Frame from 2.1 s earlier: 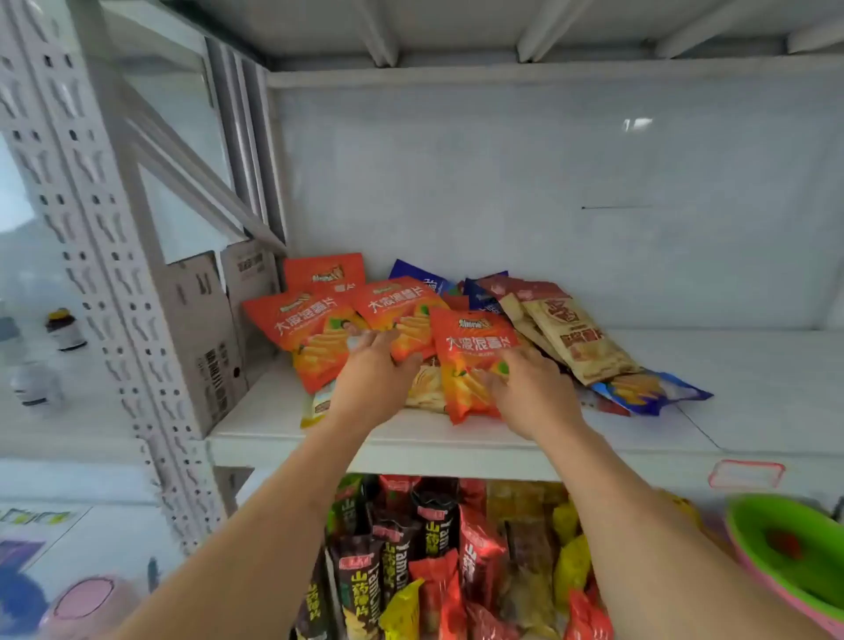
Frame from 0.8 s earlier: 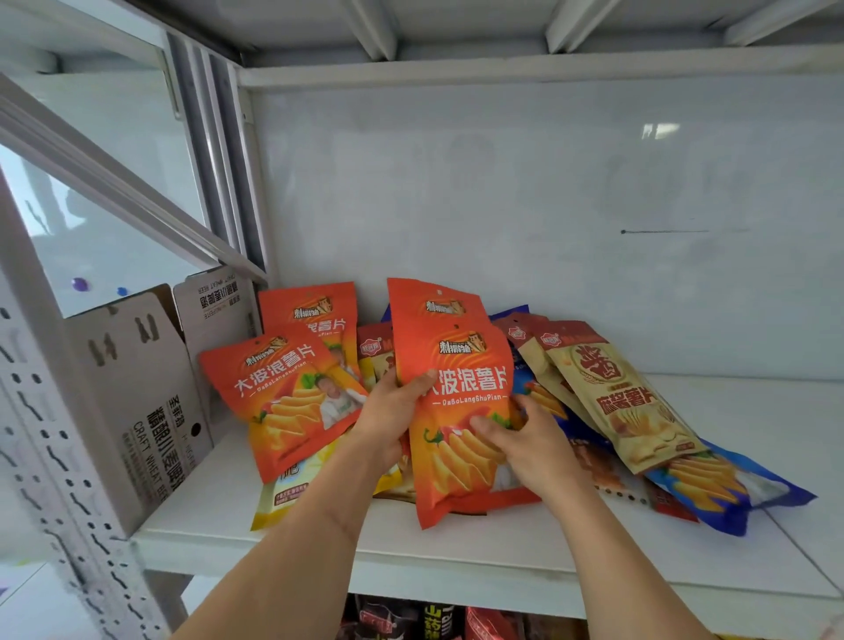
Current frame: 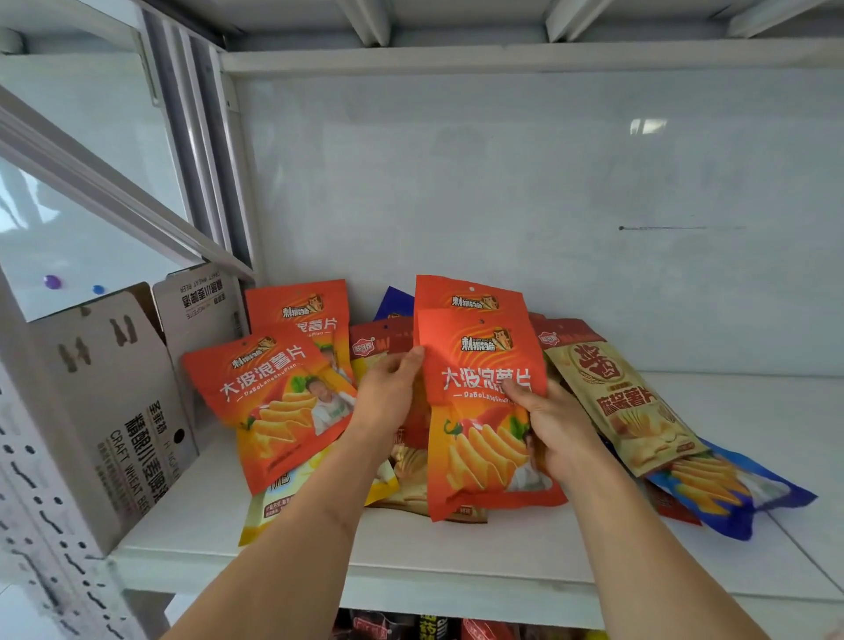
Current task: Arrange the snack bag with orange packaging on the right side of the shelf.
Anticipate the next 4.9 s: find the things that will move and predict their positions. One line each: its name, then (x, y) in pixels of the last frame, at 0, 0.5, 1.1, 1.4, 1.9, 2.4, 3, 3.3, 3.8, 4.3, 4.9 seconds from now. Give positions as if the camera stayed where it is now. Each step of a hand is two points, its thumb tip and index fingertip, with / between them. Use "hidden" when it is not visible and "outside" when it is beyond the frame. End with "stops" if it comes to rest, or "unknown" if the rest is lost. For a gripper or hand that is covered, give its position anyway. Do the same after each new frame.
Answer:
orange chip bag: (485, 412) (468, 411) (405, 410) (415, 403) (413, 402) (449, 393) (771, 422) outside outside outside outside
orange chip bag: (464, 303) (446, 303) (392, 305) (401, 302) (401, 309) (438, 292) (718, 273) outside outside outside outside
orange chip bag: (274, 400) (261, 398) (286, 378) (312, 390) (318, 382) (345, 353) (581, 373) (785, 408) outside outside outside
orange chip bag: (303, 314) (303, 314) (303, 314) (303, 314) (308, 293) (345, 245) (560, 255) (735, 270) outside outside outside
left hand: (419, 347)/(428, 359) (347, 361)/(335, 352) (284, 381)/(205, 358) (304, 369)/(286, 366) (310, 358)/(302, 354) (326, 317)/(325, 319) (563, 333)/(559, 336) (750, 363)/(748, 367) outside outside outside
right hand: (498, 379)/(502, 374) (482, 373)/(485, 370) (424, 373)/(432, 372) (433, 371)/(439, 370) (432, 372)/(438, 373) (470, 363)/(475, 360) (770, 380)/(762, 376) outside outside outside outside

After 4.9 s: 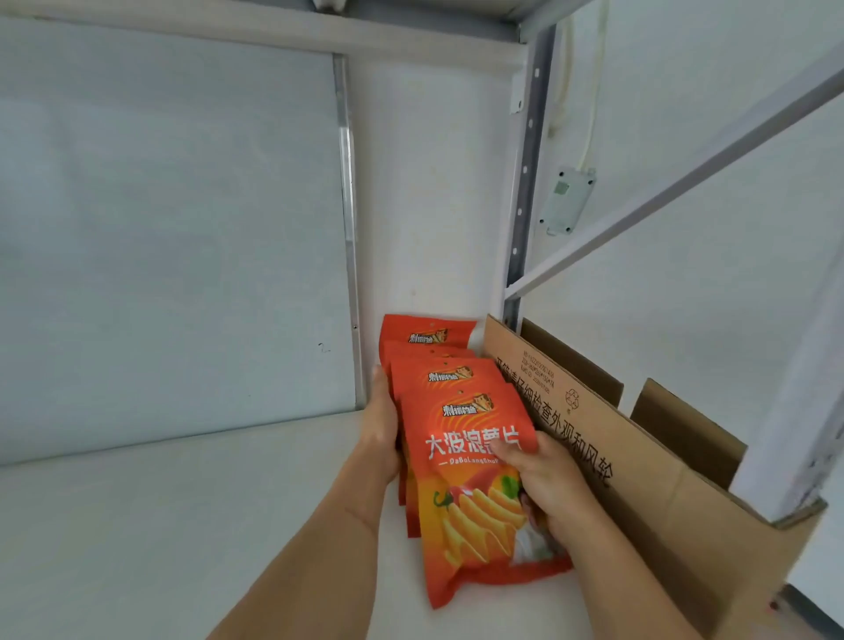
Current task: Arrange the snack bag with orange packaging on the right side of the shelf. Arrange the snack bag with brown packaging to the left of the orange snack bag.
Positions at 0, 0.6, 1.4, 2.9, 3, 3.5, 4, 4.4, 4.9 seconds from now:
orange chip bag: (481, 482) (461, 480) (442, 489) stops
orange chip bag: (446, 376) (439, 379) (430, 385) stops
brown Majiang chip bag: outside outside outside outside outside (102, 496) (289, 482) (302, 469) (272, 469)
brown Majiang chip bag: outside outside outside outside outside (72, 432) (261, 391) (277, 392) (264, 389)
left hand: (382, 367)/(427, 386) (422, 390)/(378, 392) outside outside outside (36, 374)/(61, 386) (249, 383)/(268, 391) (274, 387)/(297, 405) (200, 426)/(201, 432)
right hand: (487, 445)/(490, 441) (473, 428)/(520, 397) outside outside outside (137, 455)/(171, 448) (302, 454)/(315, 451) (316, 448)/(334, 447) (258, 436)/(283, 412)

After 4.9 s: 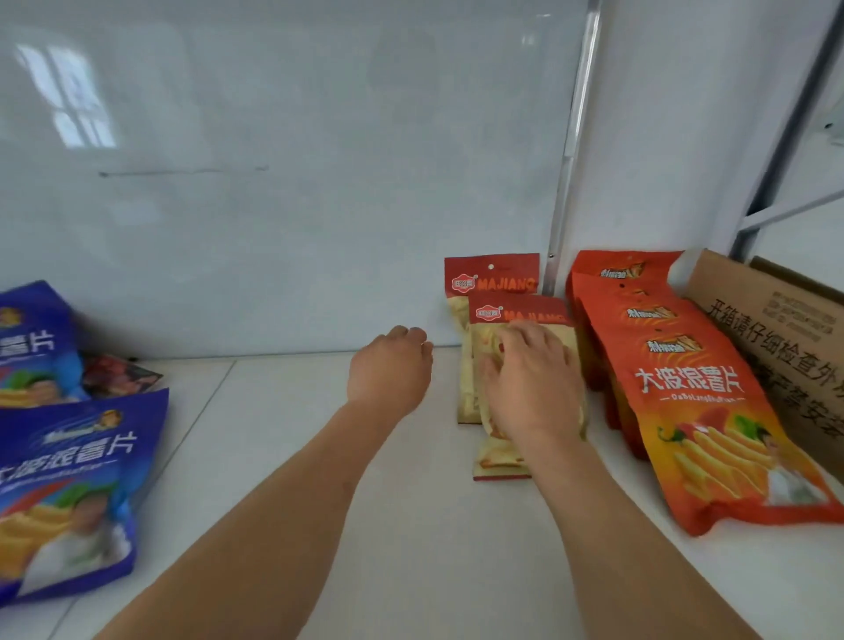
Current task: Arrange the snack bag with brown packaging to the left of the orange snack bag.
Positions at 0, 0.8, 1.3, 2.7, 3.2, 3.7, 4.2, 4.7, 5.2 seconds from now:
brown Majiang chip bag: (524, 383) (434, 382) (434, 382) (434, 382) (434, 382) (434, 382) hidden hidden hidden
brown Majiang chip bag: outside outside outside outside outside (394, 613) (627, 528) (598, 469) (552, 432)
brown Majiang chip bag: outside outside outside outside outside (325, 400) (509, 384) (513, 343) (518, 310)
left hand: (420, 338)/(414, 345) outside outside outside outside (286, 444)/(288, 431) (486, 386)/(484, 396) (508, 367)/(515, 386) (541, 367)/(507, 382)
right hand: (483, 352)/(499, 333) (44, 427)/(60, 404) outside outside outside outside/(401, 628) (638, 535)/(652, 522) (612, 469)/(621, 459) (570, 437)/(598, 447)

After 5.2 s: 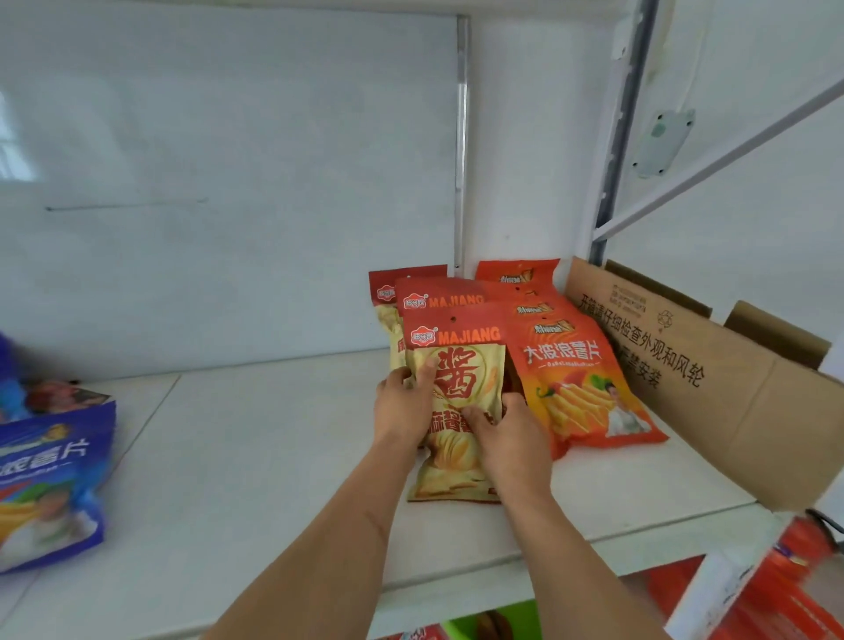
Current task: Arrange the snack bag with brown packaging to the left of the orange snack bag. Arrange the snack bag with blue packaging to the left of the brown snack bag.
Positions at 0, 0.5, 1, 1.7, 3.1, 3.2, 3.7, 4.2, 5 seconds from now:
brown Majiang chip bag: (455, 402) (442, 401) (426, 389) stops
blue chip bag: (46, 486) (46, 486) (46, 486) outside outside (28, 431) (252, 408) (317, 397) (308, 390)
blue chip bag: outside outside outside outside (99, 337) (144, 337) (323, 346) (321, 309) (318, 313)
left hand: (435, 348)/(420, 368) (402, 362)/(404, 384) (167, 431)/(168, 425) outside outside outside (224, 393)/(213, 378) (292, 377)/(273, 365) (184, 383)/(182, 370)
right hand: (465, 402)/(488, 409) (453, 398)/(496, 375) (224, 436)/(231, 409) outside/(31, 447) (79, 342)/(96, 356) (132, 335)/(153, 349) (324, 350)/(323, 364) (316, 342)/(334, 345) (247, 353)/(268, 337)

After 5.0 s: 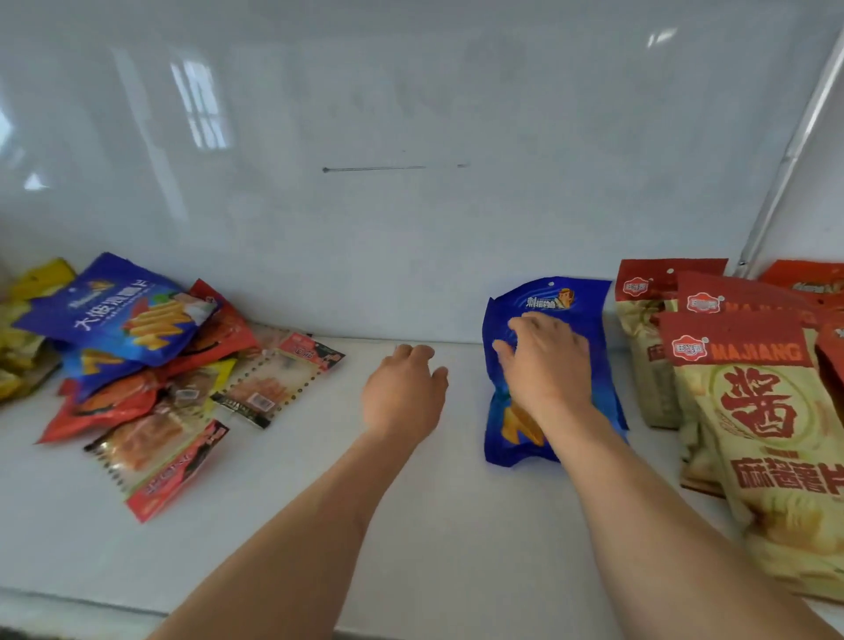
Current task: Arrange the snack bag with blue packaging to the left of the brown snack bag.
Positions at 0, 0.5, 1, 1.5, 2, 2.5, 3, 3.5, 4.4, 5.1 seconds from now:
blue chip bag: (121, 310) (121, 310) (135, 309) (178, 319) (208, 318) (231, 322) (358, 342) (555, 409) (561, 342) (566, 322)
blue chip bag: (95, 366) (95, 366) (57, 336) (135, 361) (124, 341) (129, 345) (218, 397) (358, 447) (571, 479) (581, 443)
left hand: (438, 360)/(428, 345) (205, 374)/(209, 363) (76, 338)/(63, 318) (95, 316)/(89, 333) (105, 318)/(89, 315) (115, 337)/(100, 320) (200, 359)/(204, 356) (321, 389)/(324, 391) (521, 409)/(504, 416) (535, 385)/(506, 387)
right hand: (500, 339)/(515, 324) (265, 375)/(271, 353) (149, 316)/(169, 301) (153, 308)/(209, 318) (206, 308)/(222, 328) (225, 316)/(250, 327) (363, 340)/(393, 352) (572, 402)/(597, 398) (596, 382)/(592, 395) (591, 372)/(628, 362)

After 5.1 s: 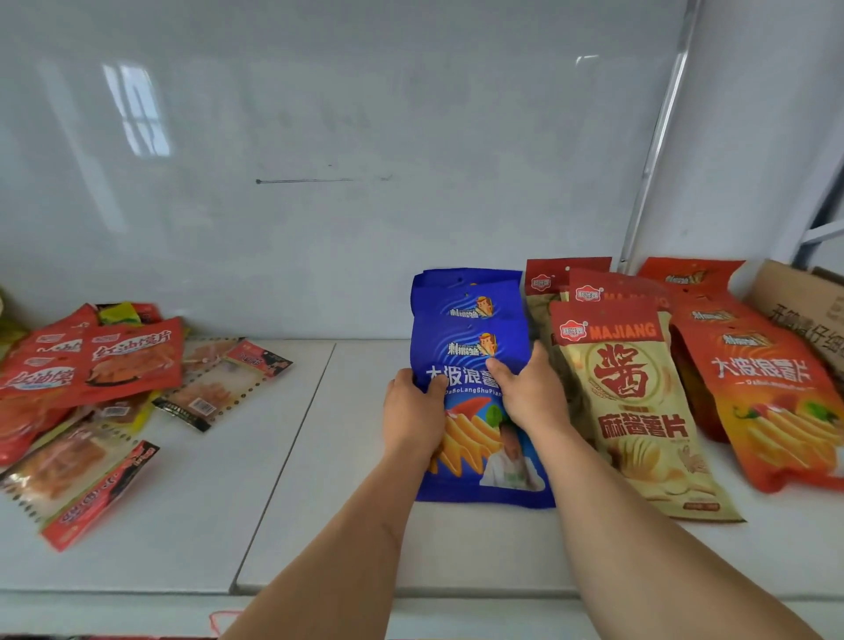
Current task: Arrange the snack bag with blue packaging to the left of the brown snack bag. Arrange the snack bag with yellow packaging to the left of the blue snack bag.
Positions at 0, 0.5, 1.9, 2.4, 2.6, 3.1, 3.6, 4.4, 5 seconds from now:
yellow snack bag: outside outside outside outside outside outside (41, 383) (300, 392) (335, 373)
yellow snack bag: outside outside outside outside outside outside (185, 292) (356, 308) (364, 292)
left hand: (441, 369)/(420, 373) (341, 392)/(335, 387) outside outside outside outside (12, 384)/(8, 353) (286, 381)/(253, 344) (325, 359)/(287, 332)
right hand: (488, 355)/(523, 345) (403, 364)/(409, 354) outside outside outside outside (153, 305)/(166, 311) (378, 292)/(392, 310) (360, 312)/(377, 313)

